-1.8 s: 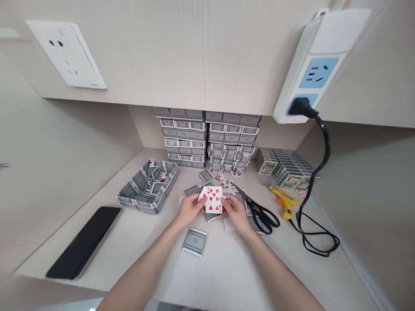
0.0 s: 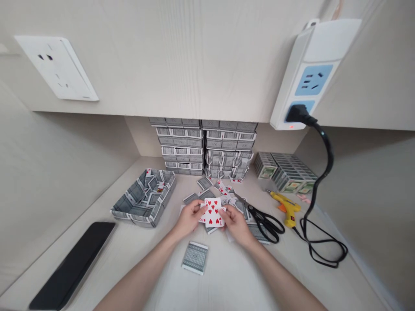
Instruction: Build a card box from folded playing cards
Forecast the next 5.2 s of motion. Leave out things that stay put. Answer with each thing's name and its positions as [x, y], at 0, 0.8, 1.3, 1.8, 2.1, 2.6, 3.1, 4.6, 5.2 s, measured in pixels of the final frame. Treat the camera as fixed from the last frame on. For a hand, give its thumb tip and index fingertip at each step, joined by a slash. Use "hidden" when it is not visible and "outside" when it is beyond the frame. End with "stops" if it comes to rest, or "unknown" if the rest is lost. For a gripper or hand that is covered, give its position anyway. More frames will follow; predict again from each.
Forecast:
left hand: [208, 208]/[206, 207] [208, 207]/[206, 210] [208, 207]/[205, 209] [208, 208]/[206, 213] [209, 209]/[207, 212] [208, 209]/[207, 212] [206, 208]/[208, 216] [213, 212]/[208, 220] [208, 210]/[203, 226]
right hand: [219, 212]/[219, 215] [217, 215]/[219, 213] [217, 216]/[218, 217] [218, 214]/[218, 215] [218, 215]/[218, 215] [218, 214]/[217, 213] [220, 213]/[220, 214] [219, 218]/[221, 218] [216, 222]/[219, 220]

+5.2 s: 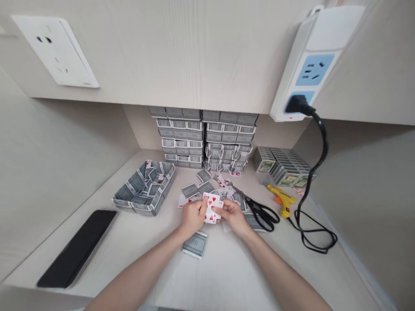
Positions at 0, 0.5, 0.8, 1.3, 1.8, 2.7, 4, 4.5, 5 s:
left hand: [206, 200]/[202, 215] [207, 197]/[202, 213] [205, 197]/[204, 212] [209, 203]/[200, 214] [208, 202]/[202, 210] [217, 210]/[213, 221] [216, 211]/[210, 223] [215, 217]/[209, 229] [215, 218]/[212, 224]
right hand: [214, 210]/[217, 209] [214, 207]/[215, 206] [217, 205]/[218, 204] [215, 208]/[218, 207] [216, 206]/[216, 207] [222, 206]/[219, 200] [225, 204]/[219, 199] [224, 208]/[219, 207] [224, 207]/[218, 204]

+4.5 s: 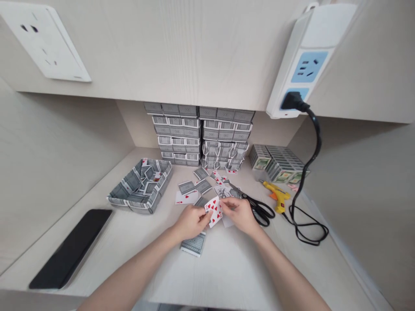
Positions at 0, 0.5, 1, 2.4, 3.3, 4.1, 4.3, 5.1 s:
pair of red hearts playing cards: [213, 211] [212, 210] [212, 211] [209, 199] [214, 206] [212, 207] [213, 206] [210, 208]
left hand: [212, 214]/[206, 225] [212, 215]/[209, 221] [212, 216]/[207, 223] [208, 203]/[203, 215] [214, 207]/[210, 217] [212, 203]/[211, 214] [212, 203]/[212, 206] [205, 201]/[206, 193]
right hand: [221, 205]/[216, 204] [220, 204]/[215, 201] [220, 206]/[215, 201] [221, 203]/[216, 203] [223, 195]/[210, 201] [219, 201]/[216, 208] stops

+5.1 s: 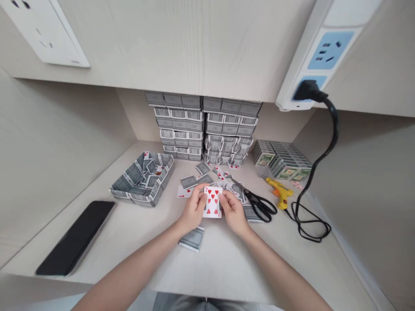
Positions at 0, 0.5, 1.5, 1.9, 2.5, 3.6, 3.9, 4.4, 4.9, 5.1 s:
pair of red hearts playing cards: [213, 202] [212, 202] [210, 208] [211, 211] [210, 212] [210, 209] [211, 211] [209, 211] [208, 203] [209, 192]
left hand: [208, 195]/[209, 187] [207, 195]/[208, 190] [205, 195]/[206, 195] [207, 198]/[209, 198] [205, 199]/[210, 200] [211, 198]/[213, 201] [211, 199]/[214, 201] [207, 194]/[205, 208] [211, 194]/[211, 188] [210, 192]/[205, 187]
right hand: [220, 196]/[215, 196] [218, 195]/[214, 196] [218, 198]/[213, 196] [220, 200]/[218, 201] [217, 194]/[216, 211] [214, 202]/[214, 215] [214, 202]/[215, 218] [213, 200]/[214, 217] [215, 196]/[213, 205] [218, 195]/[219, 194]

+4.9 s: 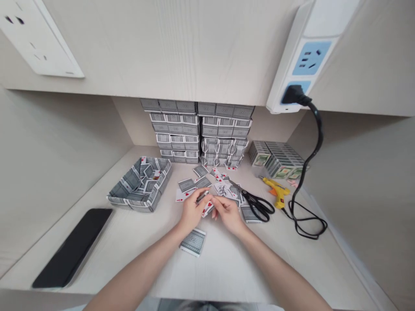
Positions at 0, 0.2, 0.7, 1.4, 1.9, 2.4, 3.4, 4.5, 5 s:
pair of red hearts playing cards: [207, 206] [207, 195] [208, 200] [209, 200] [208, 201] [208, 204] [209, 209] [209, 205] [209, 210]
left hand: [209, 197]/[209, 191] [208, 195]/[203, 190] [208, 198]/[202, 202] [204, 195]/[207, 194] [201, 194]/[206, 196] [200, 198]/[203, 198] [201, 202]/[206, 204] [203, 197]/[210, 199] [208, 200]/[212, 199]
right hand: [213, 199]/[211, 208] [215, 198]/[217, 197] [215, 202]/[214, 190] [215, 199]/[213, 196] [215, 199]/[217, 200] [215, 199]/[215, 200] [213, 201]/[214, 201] [217, 199]/[207, 204] [213, 203]/[204, 204]

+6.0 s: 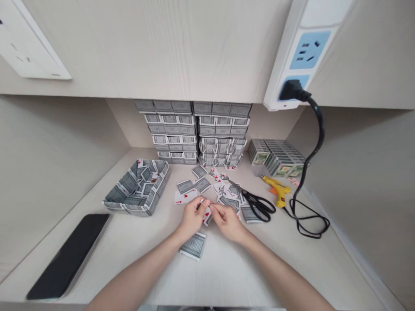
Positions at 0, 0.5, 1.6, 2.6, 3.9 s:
pair of red hearts playing cards: [207, 214] [204, 214] [207, 215] [210, 204] [209, 211]
left hand: [209, 201]/[208, 209] [204, 196]/[207, 206] [209, 200]/[211, 208] [207, 200]/[209, 201] [205, 201]/[213, 196]
right hand: [211, 210]/[215, 220] [208, 208]/[214, 221] [211, 209]/[203, 211] [212, 203]/[215, 203] [210, 213]/[211, 201]

